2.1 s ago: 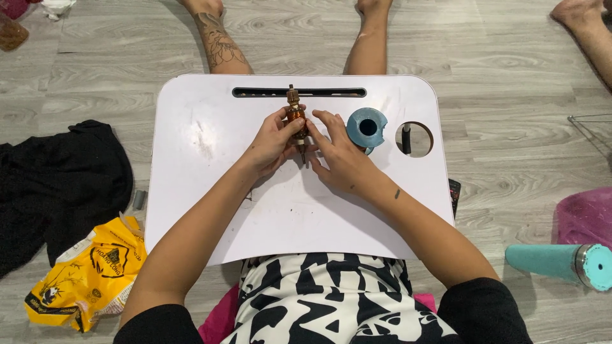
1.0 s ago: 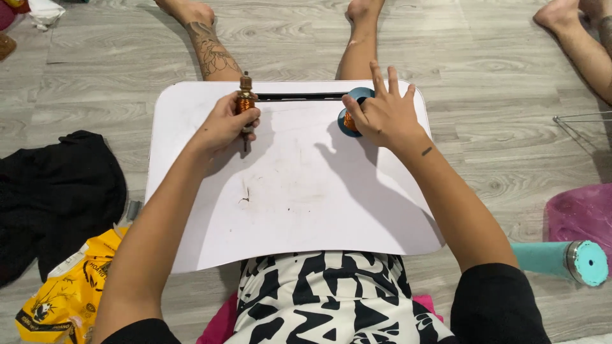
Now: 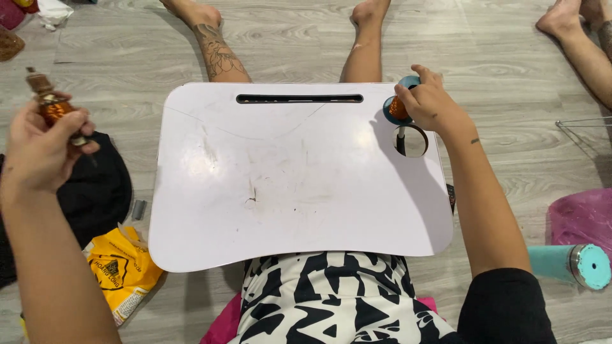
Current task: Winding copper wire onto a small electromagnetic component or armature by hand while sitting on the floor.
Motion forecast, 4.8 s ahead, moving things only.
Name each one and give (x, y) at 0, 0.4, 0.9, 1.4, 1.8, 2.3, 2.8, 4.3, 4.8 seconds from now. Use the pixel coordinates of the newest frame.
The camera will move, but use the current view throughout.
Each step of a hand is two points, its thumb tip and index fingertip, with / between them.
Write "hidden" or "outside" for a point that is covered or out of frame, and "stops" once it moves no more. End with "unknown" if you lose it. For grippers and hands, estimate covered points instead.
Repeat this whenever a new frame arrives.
copper-wound motor armature: (57, 113) (238, 106) (295, 132) (299, 134) (308, 140) (314, 145) (315, 147) (320, 150) (302, 125)
left hand: (80, 114)/(68, 96) (257, 113)/(250, 90) (291, 117)/(305, 116) (299, 124)/(304, 120) (308, 137)/(310, 122) (313, 152)/(313, 131) (311, 160)/(309, 132) (318, 161)/(315, 139) (303, 137)/(295, 118)
right hand: (400, 88)/(409, 112) (332, 132)/(342, 118) (318, 133)/(318, 133) (324, 132)/(323, 130) (328, 126)/(327, 125) (331, 127)/(329, 124) (325, 132)/(319, 136) (330, 129)/(322, 133) (316, 157)/(319, 161)

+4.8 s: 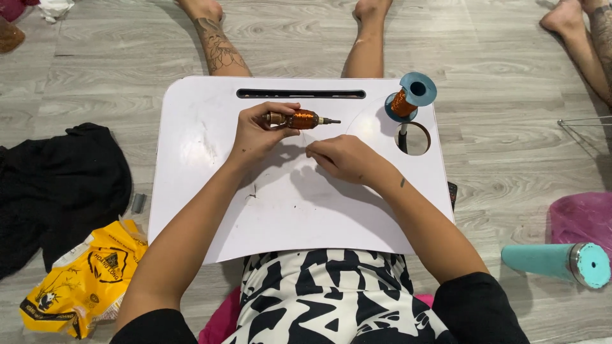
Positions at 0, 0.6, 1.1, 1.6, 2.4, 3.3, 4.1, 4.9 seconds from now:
copper-wound motor armature: (301, 119) (321, 150) (323, 155) (315, 140) (316, 151) (308, 126) (317, 154) (299, 122)
blue spool of copper wire: (410, 97) (410, 97) (410, 97) (410, 97) (410, 97) (404, 103) (398, 110) (374, 129)
left hand: (302, 132)/(293, 112) (317, 161)/(317, 141) (318, 164)/(320, 145) (311, 154)/(306, 132) (311, 160)/(311, 140) (309, 140)/(301, 121) (312, 166)/(313, 146) (300, 133)/(294, 116)
right hand: (315, 152)/(318, 156) (338, 123)/(329, 124) (340, 120)/(330, 122) (323, 150)/(328, 154) (333, 122)/(321, 124) (312, 154)/(312, 153) (329, 131)/(319, 132) (311, 152)/(306, 151)

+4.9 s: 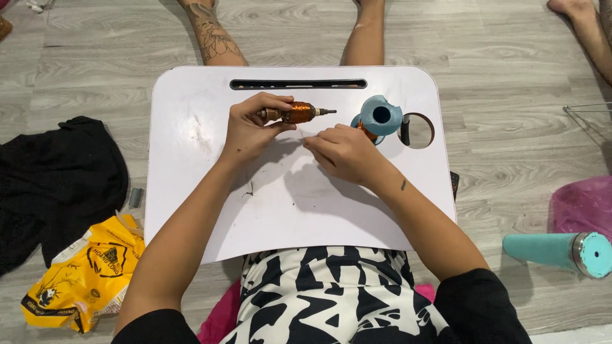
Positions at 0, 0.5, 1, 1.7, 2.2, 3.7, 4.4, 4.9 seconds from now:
copper-wound motor armature: (298, 113) (316, 149) (318, 149) (302, 115) (305, 130) (240, 95) (166, 70) (297, 109)
blue spool of copper wire: (377, 119) (380, 116) (380, 116) (356, 119) (357, 117) (393, 102) (409, 85) (414, 83)
left hand: (299, 124)/(292, 106) (309, 160)/(310, 143) (312, 162)/(308, 140) (306, 124)/(297, 106) (298, 124)/(297, 96) (254, 94)/(252, 67) (183, 64)/(168, 33) (308, 107)/(309, 76)
right hand: (311, 144)/(305, 143) (330, 124)/(321, 122) (327, 126)/(319, 128) (315, 138)/(307, 134) (323, 122)/(318, 122) (387, 79)/(411, 109) (410, 58)/(415, 86) (309, 114)/(313, 107)

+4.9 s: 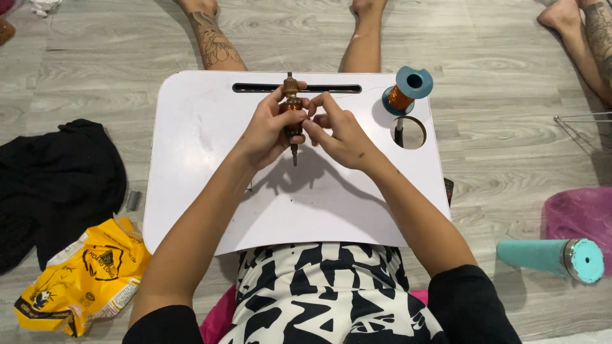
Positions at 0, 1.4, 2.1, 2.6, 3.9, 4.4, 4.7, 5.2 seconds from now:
copper-wound motor armature: (293, 115) (303, 118) (294, 107) (300, 128) (302, 135) (307, 144) (310, 149) (286, 119)
left hand: (303, 113)/(305, 83) (290, 112)/(283, 107) (283, 100)/(274, 98) (298, 127)/(290, 116) (289, 147)/(296, 126) (299, 149)/(304, 131) (312, 148)/(308, 134) (281, 126)/(280, 113)
right hand: (304, 120)/(308, 113) (319, 114)/(313, 110) (311, 130)/(307, 128) (317, 121)/(313, 121) (313, 121)/(308, 120) (319, 113)/(312, 114) (327, 115)/(314, 114) (306, 145)/(297, 142)

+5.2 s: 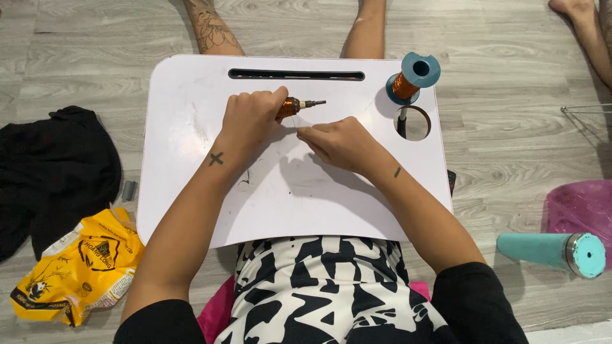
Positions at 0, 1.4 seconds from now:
copper-wound motor armature: (288, 107) (311, 139)
left hand: (283, 115)/(282, 101) (302, 134)/(294, 135)
right hand: (309, 134)/(299, 132) (329, 117)/(321, 114)

